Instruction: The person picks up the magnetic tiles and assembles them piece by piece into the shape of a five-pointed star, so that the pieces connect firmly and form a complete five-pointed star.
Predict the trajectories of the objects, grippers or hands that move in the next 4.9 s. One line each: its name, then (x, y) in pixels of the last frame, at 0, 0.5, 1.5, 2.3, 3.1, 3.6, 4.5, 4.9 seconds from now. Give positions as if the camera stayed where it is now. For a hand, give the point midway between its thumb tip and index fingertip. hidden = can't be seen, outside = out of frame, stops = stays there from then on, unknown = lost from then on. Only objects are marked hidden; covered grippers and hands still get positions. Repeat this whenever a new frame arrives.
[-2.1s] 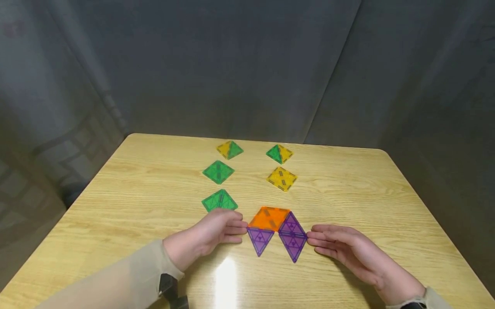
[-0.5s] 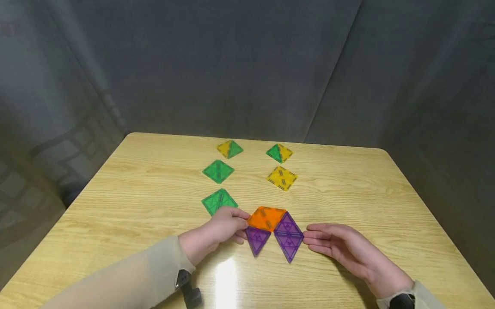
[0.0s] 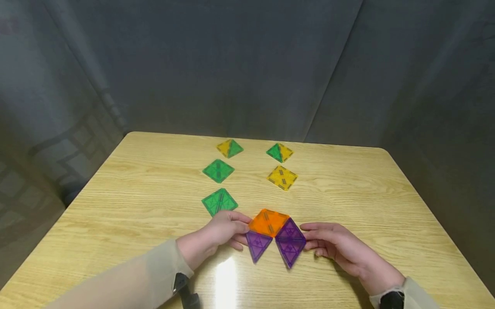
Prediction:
right hand: (308, 232) (303, 235) (302, 239) (300, 237) (298, 238) (297, 239) (304, 239) (307, 237)

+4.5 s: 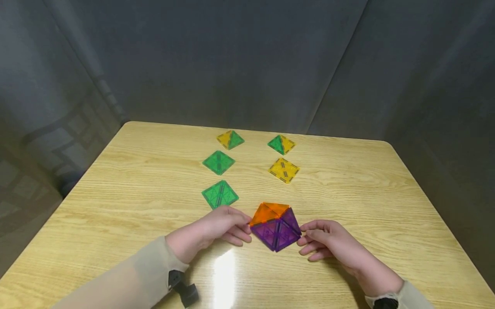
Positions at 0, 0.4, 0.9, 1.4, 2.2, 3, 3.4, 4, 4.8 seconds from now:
orange and purple magnetic tile assembly: (276, 224) (278, 221) (276, 220) (269, 234) stops
green magnetic tile pair: (220, 195) (220, 195) (220, 195) (220, 195) (220, 195) (219, 201) (218, 196) (246, 190) (278, 182)
left hand: (253, 225) (253, 220) (251, 221) (197, 176) (198, 184) (207, 195) (205, 191) (234, 185) (267, 172)
right hand: (306, 233) (308, 231) (307, 228) (290, 183) (249, 197) (247, 198) (245, 195) (267, 192) (301, 179)

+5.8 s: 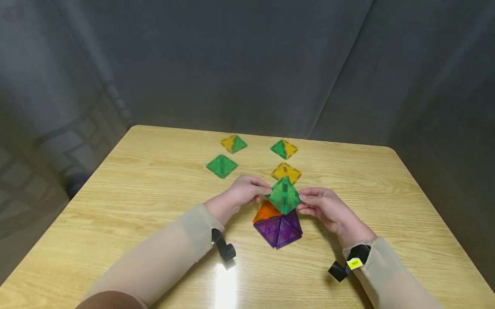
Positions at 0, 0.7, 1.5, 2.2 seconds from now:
left hand: (274, 192) (274, 194) (273, 198) (267, 171)
right hand: (302, 198) (298, 200) (296, 202) (312, 178)

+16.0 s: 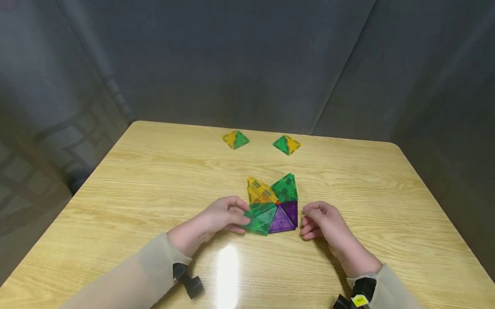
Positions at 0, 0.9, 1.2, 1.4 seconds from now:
orange and purple magnetic tile assembly: (283, 215) (269, 208) stops
yellow magnetic tile pair: (261, 191) (261, 179) stops
green magnetic tile pair: (259, 218) (247, 198) stops
left hand: (252, 219) (235, 188) (219, 166) (206, 138)
right hand: (305, 214) (287, 231) (295, 216) (297, 170)

